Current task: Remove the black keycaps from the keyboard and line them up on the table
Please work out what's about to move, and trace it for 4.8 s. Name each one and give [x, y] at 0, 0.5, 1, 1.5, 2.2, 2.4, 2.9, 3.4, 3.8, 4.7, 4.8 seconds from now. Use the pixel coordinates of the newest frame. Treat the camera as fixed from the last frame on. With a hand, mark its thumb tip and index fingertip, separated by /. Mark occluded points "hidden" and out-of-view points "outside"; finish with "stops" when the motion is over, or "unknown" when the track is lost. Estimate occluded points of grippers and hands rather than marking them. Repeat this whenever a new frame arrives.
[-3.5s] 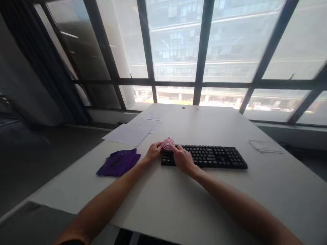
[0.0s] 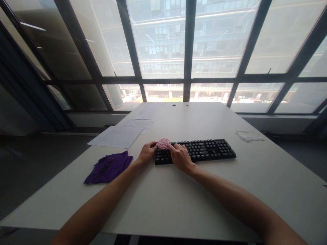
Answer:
round pink spiral-patterned tool: [163, 144] [163, 145] [162, 145] [162, 147] [163, 145] [163, 146] [165, 145] [162, 148] [163, 149] [161, 152] [161, 152]
left hand: [159, 146]/[161, 143] [160, 146]/[162, 143] [160, 146]/[161, 143] [160, 147]/[162, 144] [157, 145]/[160, 141] [156, 146]/[162, 141] [166, 151]/[165, 142] [164, 154]/[163, 143] [164, 155]/[165, 145] [162, 160]/[161, 150] [162, 159]/[162, 149]
right hand: [172, 151]/[167, 145] [171, 151]/[167, 147] [170, 151]/[166, 148] [170, 152]/[166, 149] [171, 151]/[167, 148] [171, 152]/[167, 149] [172, 151]/[168, 147] [170, 153]/[167, 150] [170, 154]/[167, 151] [168, 157]/[166, 154] [168, 156]/[166, 153]

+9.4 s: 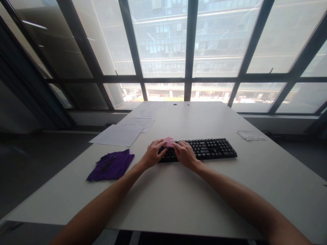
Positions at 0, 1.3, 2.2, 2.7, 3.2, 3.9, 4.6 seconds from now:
left hand: [166, 150]/[168, 140] [168, 152]/[170, 142] [168, 152]/[171, 142] [168, 150]/[171, 142] [169, 152]/[173, 143] [170, 153]/[174, 147] [171, 156]/[174, 147]
right hand: [174, 147]/[172, 145] [175, 148]/[173, 144] [176, 148]/[173, 145] [175, 150]/[173, 147] [175, 154]/[172, 148] stops

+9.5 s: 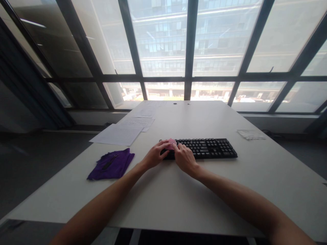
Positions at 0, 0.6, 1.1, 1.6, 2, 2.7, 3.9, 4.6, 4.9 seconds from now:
right hand: [178, 151]/[173, 144] [180, 149]/[176, 142] [179, 149]/[175, 142] [179, 149]/[175, 141] [179, 148]/[176, 141] [179, 147]/[177, 142] [179, 147]/[176, 139] [181, 147]/[177, 139] [178, 149]/[174, 141]

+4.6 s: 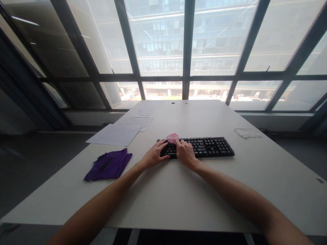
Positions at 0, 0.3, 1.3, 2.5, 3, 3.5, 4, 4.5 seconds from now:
left hand: [169, 157]/[169, 143] [166, 157]/[167, 143] [168, 150]/[169, 139] stops
right hand: [179, 146]/[175, 138] [176, 148]/[172, 140] [175, 149]/[171, 140] [175, 149]/[171, 142] stops

